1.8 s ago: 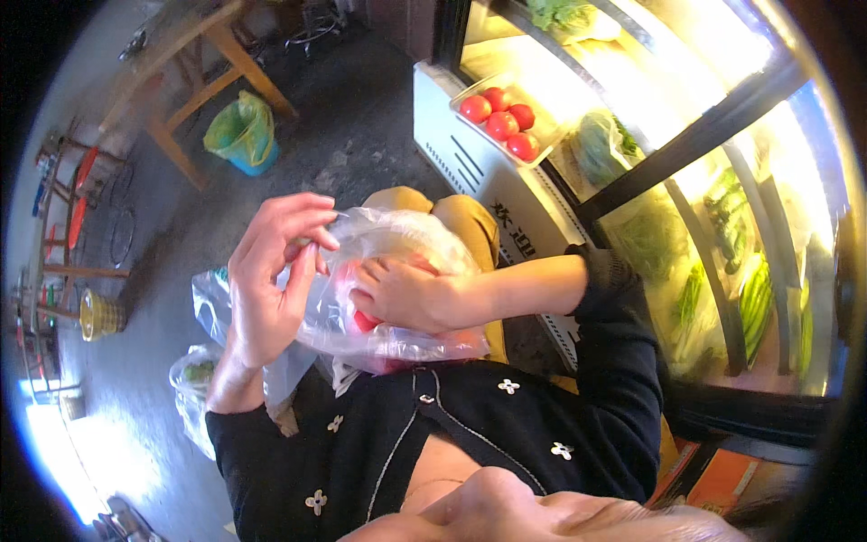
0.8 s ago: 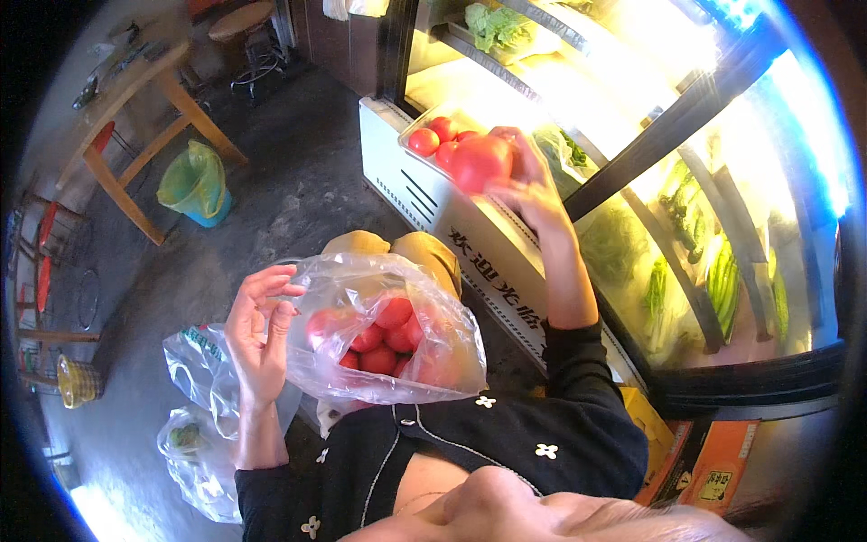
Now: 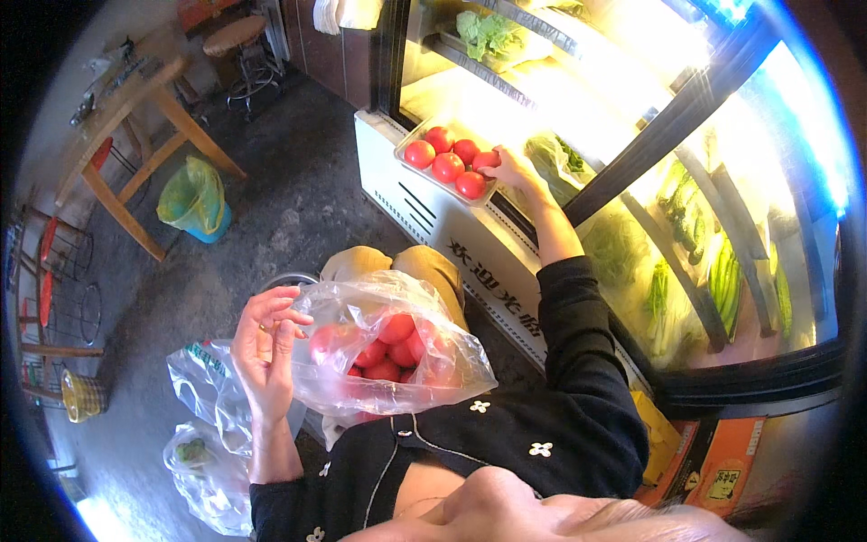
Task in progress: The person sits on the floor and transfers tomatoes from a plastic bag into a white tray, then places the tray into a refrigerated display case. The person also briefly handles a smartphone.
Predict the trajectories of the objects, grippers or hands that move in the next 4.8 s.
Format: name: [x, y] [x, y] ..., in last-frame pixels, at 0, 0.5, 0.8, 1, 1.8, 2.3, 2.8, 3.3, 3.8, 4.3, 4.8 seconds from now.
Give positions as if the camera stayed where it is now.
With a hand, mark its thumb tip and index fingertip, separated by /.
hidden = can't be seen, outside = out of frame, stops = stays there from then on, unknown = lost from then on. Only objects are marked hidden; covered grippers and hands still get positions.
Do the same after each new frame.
clear plastic bag of tomatoes: [386, 346] [379, 339] [378, 328] [379, 324] [361, 343] [379, 385] [400, 366] [413, 356] [413, 358] [412, 353] [406, 355]
red tomato: [485, 163] [482, 163] [488, 138] [471, 119] [455, 123] stops
red tomato: hidden hidden hidden hidden hidden [389, 339] [471, 331] [483, 163] stops
left hand: [288, 319]/[288, 300] [275, 307]/[278, 292] [273, 299]/[275, 286] [271, 293]/[276, 280] [387, 409]/[377, 364] [386, 496]/[400, 481] [386, 473]/[403, 460] [374, 454]/[407, 438] [370, 449]/[408, 433] [367, 445]/[411, 425] [363, 450]/[381, 429]
right hand: [484, 168]/[495, 152] [474, 173]/[486, 158] [477, 140]/[490, 130] [466, 118]/[485, 118] [408, 316]/[399, 312] [435, 356]/[429, 351] [520, 350]/[460, 299] [486, 167]/[480, 150] [502, 159]/[495, 150] [469, 151]/[473, 141] [496, 109]/[474, 109]

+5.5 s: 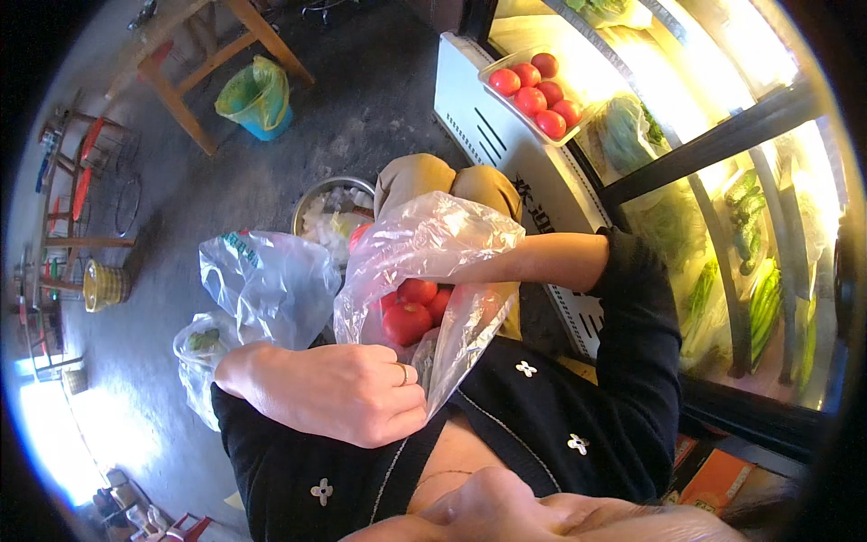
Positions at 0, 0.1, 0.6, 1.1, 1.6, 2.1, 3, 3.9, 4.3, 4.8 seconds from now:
clear plastic bag of tomatoes: [423, 289] [431, 288] [455, 269] [448, 261] [442, 276] [436, 291] [451, 273] [457, 273] [448, 278] [432, 321]
red tomato: hidden hidden [592, 86] [558, 84] stops
left hand: [387, 418]/[399, 406] [388, 412]/[401, 401] [396, 357]/[422, 350] [404, 347]/[424, 338] [392, 375]/[409, 362] [404, 407]/[422, 397] [394, 348]/[426, 339] [400, 340]/[434, 332] [390, 356]/[416, 343] [375, 410]/[389, 401]
right hand: [429, 264]/[415, 248] [434, 269]/[416, 249] [581, 88]/[597, 71] [561, 85]/[558, 74] [525, 149]/[501, 123] [423, 251]/[406, 242] [567, 87]/[584, 85] [579, 101]/[582, 93] [554, 60]/[554, 48] [500, 320]/[486, 312]

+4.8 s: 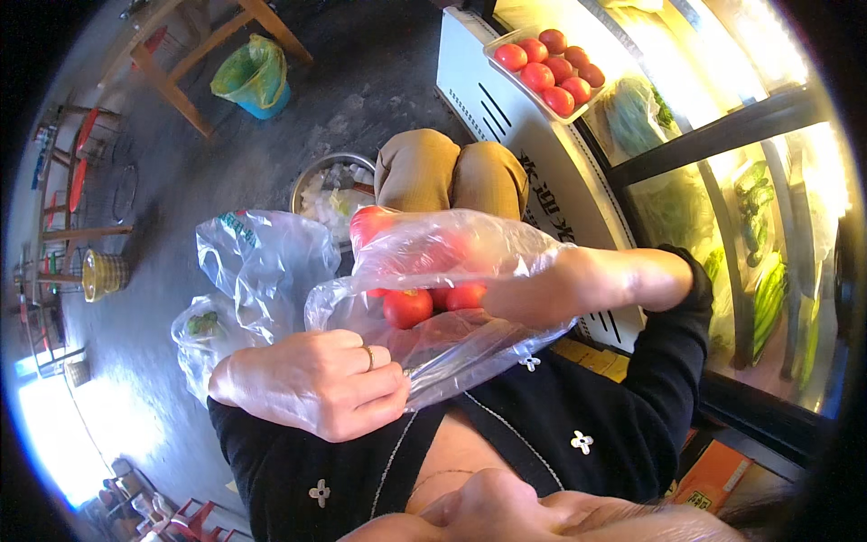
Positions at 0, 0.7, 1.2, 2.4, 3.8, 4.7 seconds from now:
clear plastic bag of tomatoes: [436, 301] [434, 317] [444, 306] [470, 238] [445, 270] [438, 304]
red tomato: hidden hidden [441, 293] [569, 47] [557, 44] [557, 44]
left hand: [375, 394]/[390, 384] [394, 435]/[408, 425] [395, 424]/[412, 413] [404, 309]/[422, 289] [378, 370]/[384, 356] [392, 397]/[404, 399]
right hand: [506, 300]/[492, 291] [434, 317]/[411, 297] [469, 286]/[435, 250] [552, 47]/[577, 44] [501, 312]/[478, 299] [440, 309]/[413, 295]

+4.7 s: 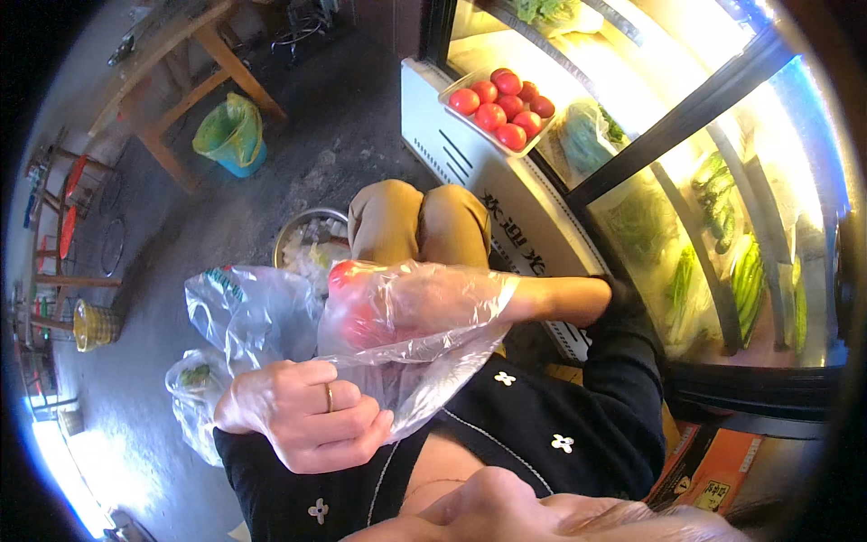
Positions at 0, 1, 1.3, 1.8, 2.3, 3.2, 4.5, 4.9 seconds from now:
clear plastic bag of tomatoes: [406, 332] [441, 262] [447, 271] [428, 320] [412, 339] [427, 305] [423, 267] [409, 291]
left hand: [373, 421]/[383, 419] [377, 325]/[388, 306] [378, 334]/[397, 306] [372, 381]/[371, 370] [367, 404]/[365, 395] [377, 319]/[375, 298] [407, 277]/[419, 261] [402, 261]/[411, 259]
right hand: [413, 341]/[387, 330] [523, 107]/[548, 88] [517, 73]/[528, 62] [438, 340]/[442, 328] [431, 341]/[415, 332] [432, 336]/[404, 299] [433, 303]/[433, 264] [400, 240]/[395, 183]

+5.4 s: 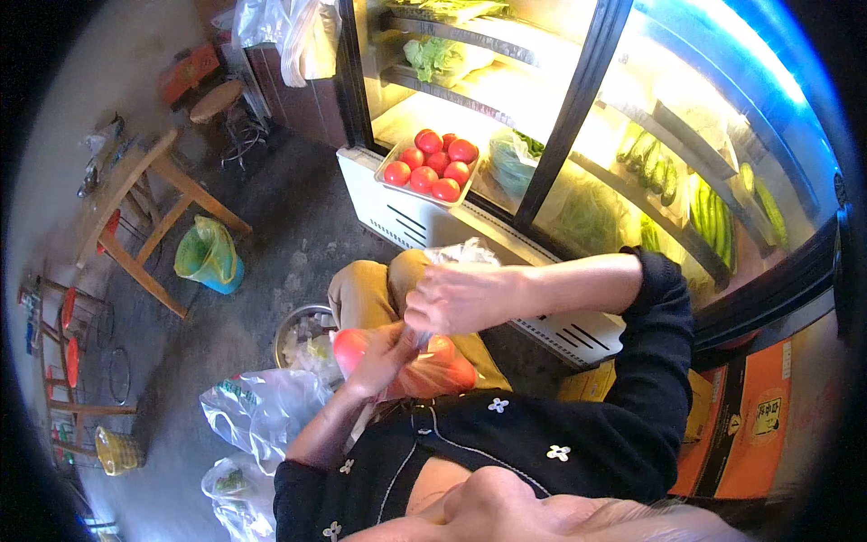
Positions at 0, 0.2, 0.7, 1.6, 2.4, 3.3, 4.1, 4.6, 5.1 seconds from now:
clear plastic bag of tomatoes: [413, 359] [400, 364] [335, 300] [352, 322] [403, 328] [398, 340] [387, 341] stops
left hand: [412, 336]/[423, 341] [392, 343]/[399, 324] [320, 223]/[288, 231] [348, 272]/[323, 230] [356, 305]/[377, 287] [377, 346]/[376, 343] [376, 344]/[376, 341] [370, 361]/[369, 342] [370, 343]/[370, 334]
right hand: [432, 316]/[433, 311] [434, 273]/[434, 266] [291, 134]/[292, 128] [317, 131]/[318, 130] [370, 252]/[367, 243] [400, 320]/[397, 304] [392, 354]/[376, 342] [379, 353]/[368, 331] [393, 348]/[376, 331]

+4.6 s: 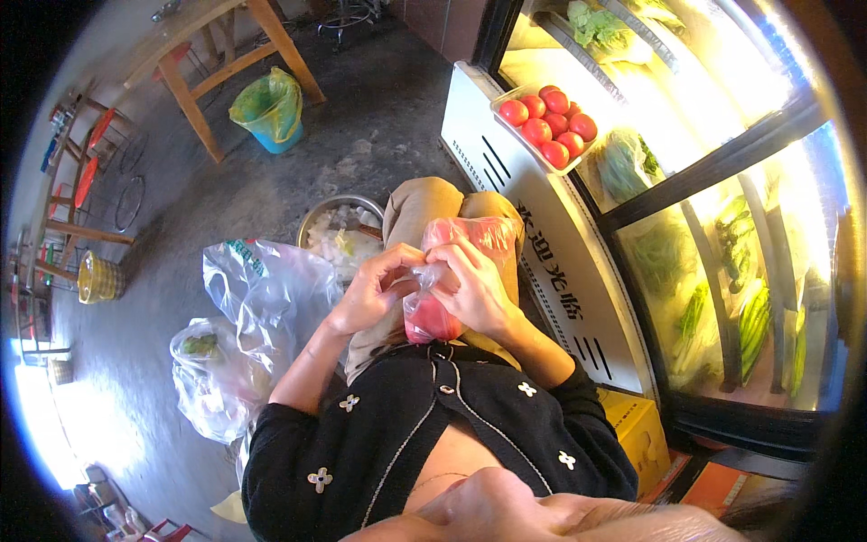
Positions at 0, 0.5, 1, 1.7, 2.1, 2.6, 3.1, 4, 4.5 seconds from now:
clear plastic bag of tomatoes: [444, 278] [451, 279] [448, 278] [456, 275] [460, 275] [457, 274] [464, 281] [474, 271] [475, 272]
left hand: [417, 287]/[427, 268] [425, 268]/[430, 260] [430, 269]/[439, 249] [429, 254]/[431, 245] [431, 246]/[427, 245] [427, 254]/[429, 248] [428, 247]/[436, 240] [447, 287]/[437, 273] [447, 283]/[447, 253]
right hand: [431, 283]/[435, 257] [452, 287]/[445, 262] [445, 266]/[453, 261] [453, 268]/[453, 255] [446, 265]/[451, 253] [434, 279]/[440, 272] [448, 261]/[448, 230] [443, 276]/[455, 268] [456, 273]/[464, 265]

